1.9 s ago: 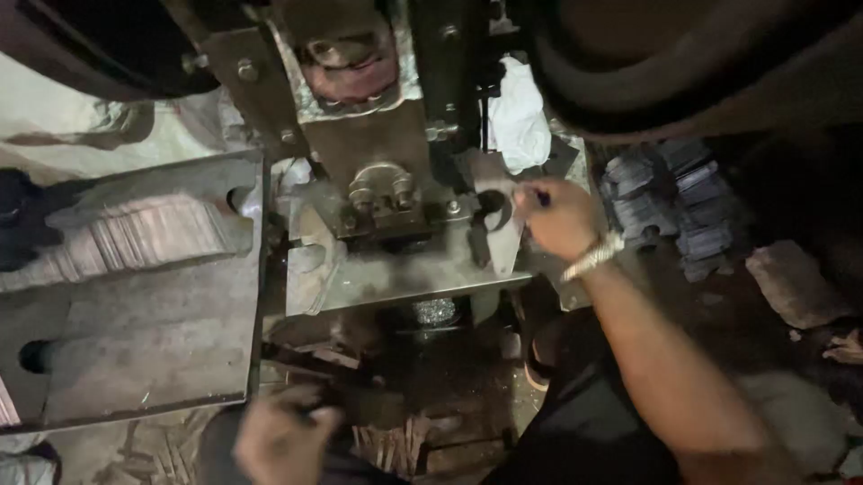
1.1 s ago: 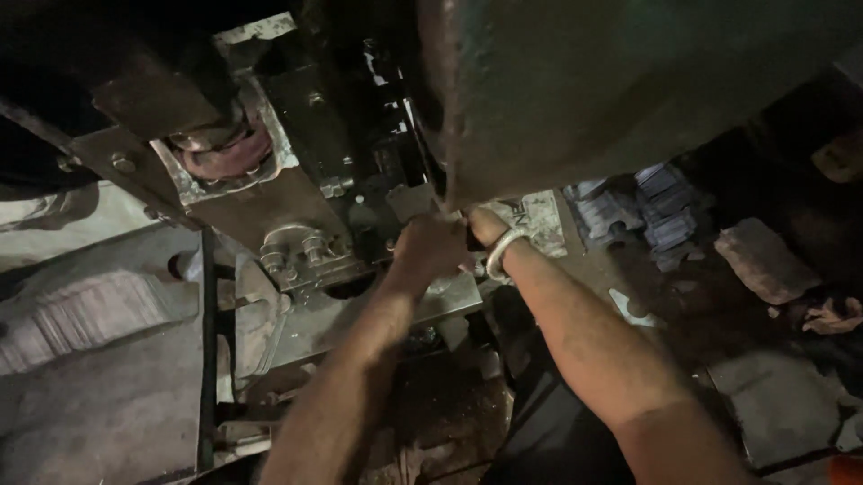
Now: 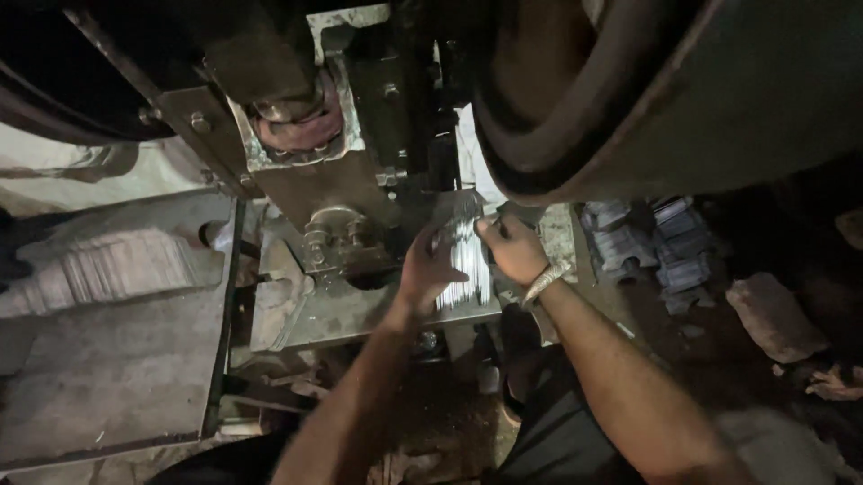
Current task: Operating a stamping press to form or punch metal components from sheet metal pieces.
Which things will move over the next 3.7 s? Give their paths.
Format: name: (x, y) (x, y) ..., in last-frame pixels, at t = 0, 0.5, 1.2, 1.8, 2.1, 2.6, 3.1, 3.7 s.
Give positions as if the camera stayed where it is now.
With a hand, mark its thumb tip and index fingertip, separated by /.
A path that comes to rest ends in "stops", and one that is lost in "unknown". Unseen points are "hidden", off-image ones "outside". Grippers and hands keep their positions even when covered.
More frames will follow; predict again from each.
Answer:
stack of punched metal plates: (462, 253) (465, 248) (458, 248) (399, 283) (449, 251) (454, 251) (456, 244) (468, 241)
left hand: (467, 274)/(439, 226) (456, 227)/(445, 204) (456, 234)/(441, 218) (358, 289)/(356, 262) (435, 263)/(440, 221) (448, 227)/(447, 220) (414, 222)/(425, 217) (400, 409)/(409, 386)
right hand: (480, 222)/(492, 227) (484, 212)/(481, 217) (458, 243)/(456, 211) (393, 273)/(402, 243) (436, 244)/(446, 214) (448, 241)/(456, 218) (431, 241)/(472, 228) (444, 246)/(482, 243)

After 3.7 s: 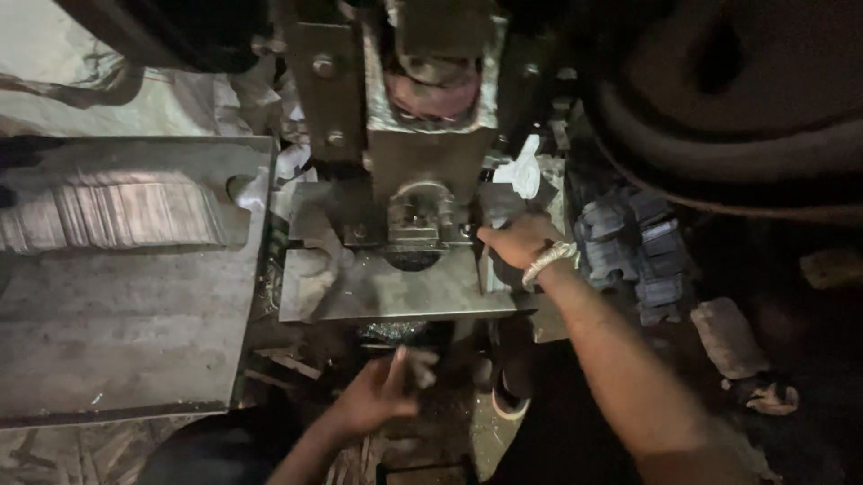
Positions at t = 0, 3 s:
left hand: (427, 389)/(428, 368) (209, 369)/(212, 322)
right hand: (479, 233)/(510, 236) (727, 156)/(760, 170)

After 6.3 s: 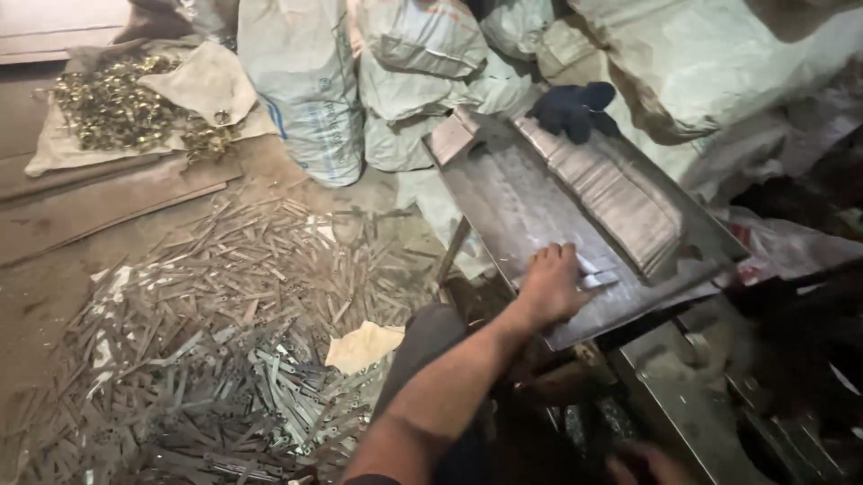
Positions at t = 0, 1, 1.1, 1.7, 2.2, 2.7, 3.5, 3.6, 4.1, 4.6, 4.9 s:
bundle of sheet metal blanks: (583, 276) (571, 296) (569, 300) (567, 296) (569, 297) (567, 301) (649, 344) (666, 350) (677, 348) (703, 354) (686, 359)
left hand: (613, 289)/(574, 259) (565, 315)/(569, 251) (564, 318)/(571, 249) (574, 290)/(580, 270) (585, 285)/(588, 282) (590, 288)/(593, 284) (685, 375)/(687, 349) (705, 383)/(705, 355) (718, 386)/(723, 364) (720, 401)/(744, 362) (680, 371)/(693, 344)
right hand: (603, 446)/(619, 430) (567, 304)/(591, 274) (567, 306)/(590, 278) (566, 308)/(586, 279) (569, 306)/(620, 299) (598, 308)/(589, 316) (679, 389)/(659, 380) (690, 398)/(670, 388) (693, 397)/(682, 386) (713, 422)/(712, 444) outside

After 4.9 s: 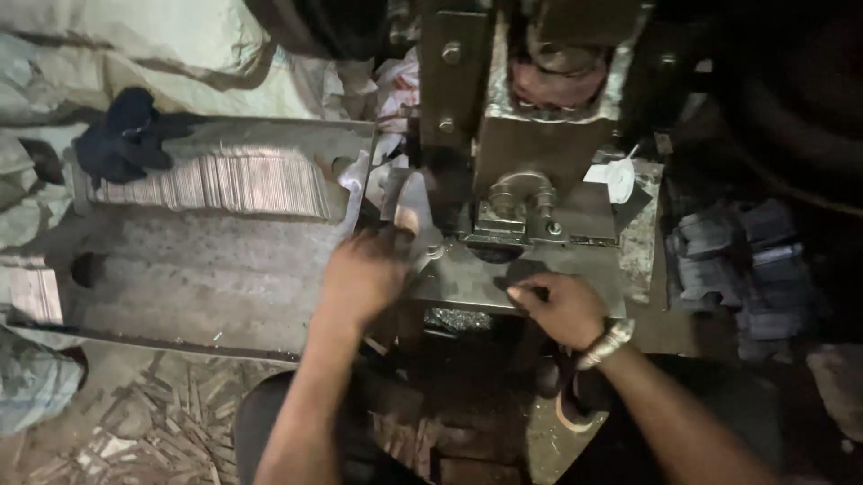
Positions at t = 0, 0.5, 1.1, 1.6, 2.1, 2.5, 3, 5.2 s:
notched flat metal plate: hidden hidden (521, 270) (516, 261) (534, 257) (525, 258) (527, 269) hidden
left hand: (411, 251)/(400, 223) (420, 250)/(410, 229) (501, 325)/(515, 303) (501, 325)/(511, 292) (522, 303)/(526, 281) (521, 296)/(519, 273) (519, 301)/(519, 279) (611, 287)/(630, 264)
right hand: (512, 291)/(523, 289) (586, 264)/(597, 266) (611, 258)/(619, 255) (595, 272)/(602, 269) (580, 278)/(583, 269) (564, 281)/(568, 271) (555, 261)/(555, 258) (660, 301)/(630, 301)

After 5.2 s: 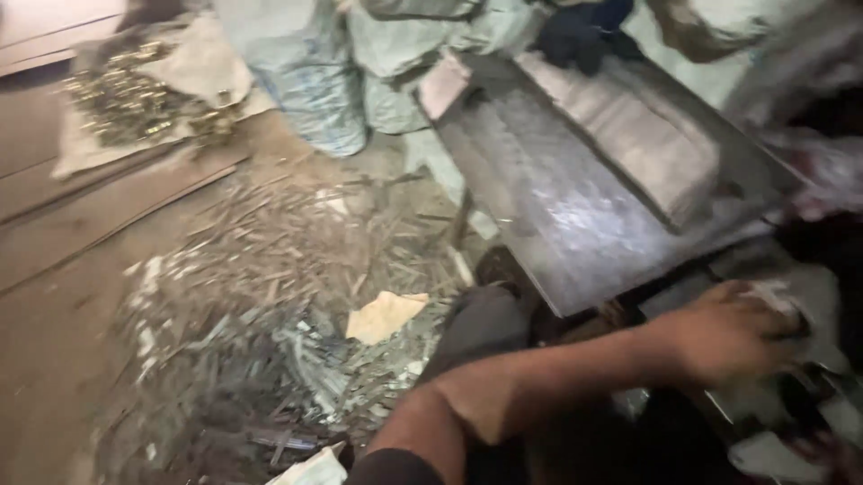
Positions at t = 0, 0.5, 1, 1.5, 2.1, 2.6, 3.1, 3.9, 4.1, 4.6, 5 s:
notched flat metal plate: hidden (732, 333) (756, 305) (791, 299) (791, 299) (791, 299) (791, 299) hidden hidden hidden hidden
notched flat metal plate: hidden (662, 294) (698, 307) (692, 297) (651, 309) (645, 292) (714, 334) (773, 296) stops
notched flat metal plate: hidden hidden hidden hidden hidden (606, 215) (642, 284) (660, 289) (650, 275) (631, 311) (625, 295)
left hand: (756, 359)/(793, 343) (628, 335)/(631, 307) (630, 342)/(645, 311) (633, 341)/(645, 314) (562, 250)/(566, 215) (577, 259)/(598, 231) (617, 324)/(622, 299) (635, 327)/(642, 303) (629, 326)/(636, 301) (557, 242)/(560, 211) (562, 245)/(565, 214)
right hand: (796, 394)/(751, 378) (735, 332)/(736, 329) (746, 294)/(752, 290) (660, 341)/(661, 301) (654, 284)/(632, 292) (653, 269)/(633, 277) (711, 331)/(711, 325) (705, 319)/(708, 293) (639, 330)/(640, 284) (653, 292)/(632, 298) (648, 274)/(631, 281)

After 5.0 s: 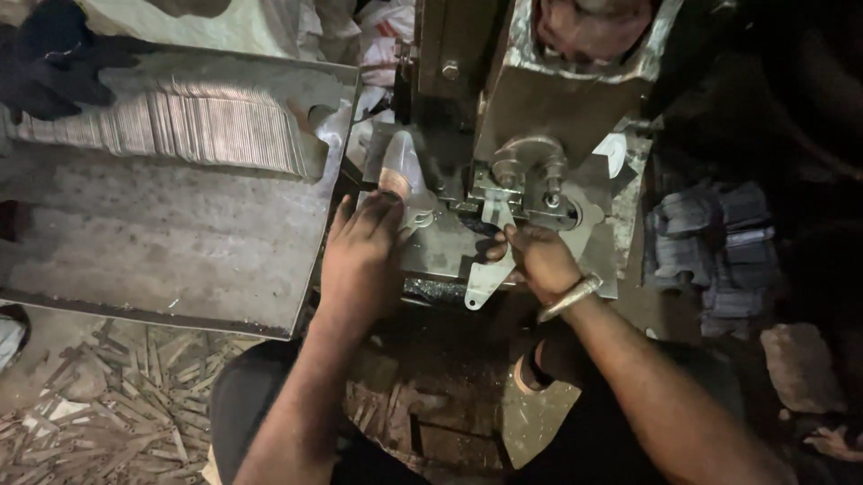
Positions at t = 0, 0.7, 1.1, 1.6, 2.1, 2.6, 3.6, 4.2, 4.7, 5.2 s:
notched flat metal plate: (494, 253) (562, 269) (569, 231) (584, 217) (584, 217) (584, 217) hidden hidden hidden hidden
notched flat metal plate: hidden (504, 245) (502, 236) (501, 229) (500, 267) (492, 248) (580, 230) (588, 222) stops
notched flat metal plate: hidden hidden hidden hidden hidden hidden (502, 236) (505, 237) (504, 284) (494, 248)
left hand: (406, 233)/(398, 202) (493, 294)/(500, 268) (500, 285)/(501, 258) (502, 285)/(504, 258) (442, 249)/(426, 207) (393, 240)/(400, 198) (498, 287)/(498, 259) (505, 292)/(506, 263) (455, 268)/(441, 227) (395, 232)/(395, 200)
right hand: (509, 227)/(498, 238) (571, 263)/(567, 259) (582, 207)/(592, 202) (526, 278)/(516, 238) (513, 273)/(502, 272) (509, 226)/(496, 236) (595, 214)/(604, 213) (536, 277)/(525, 244) (513, 285)/(504, 284) (510, 225)/(498, 237)

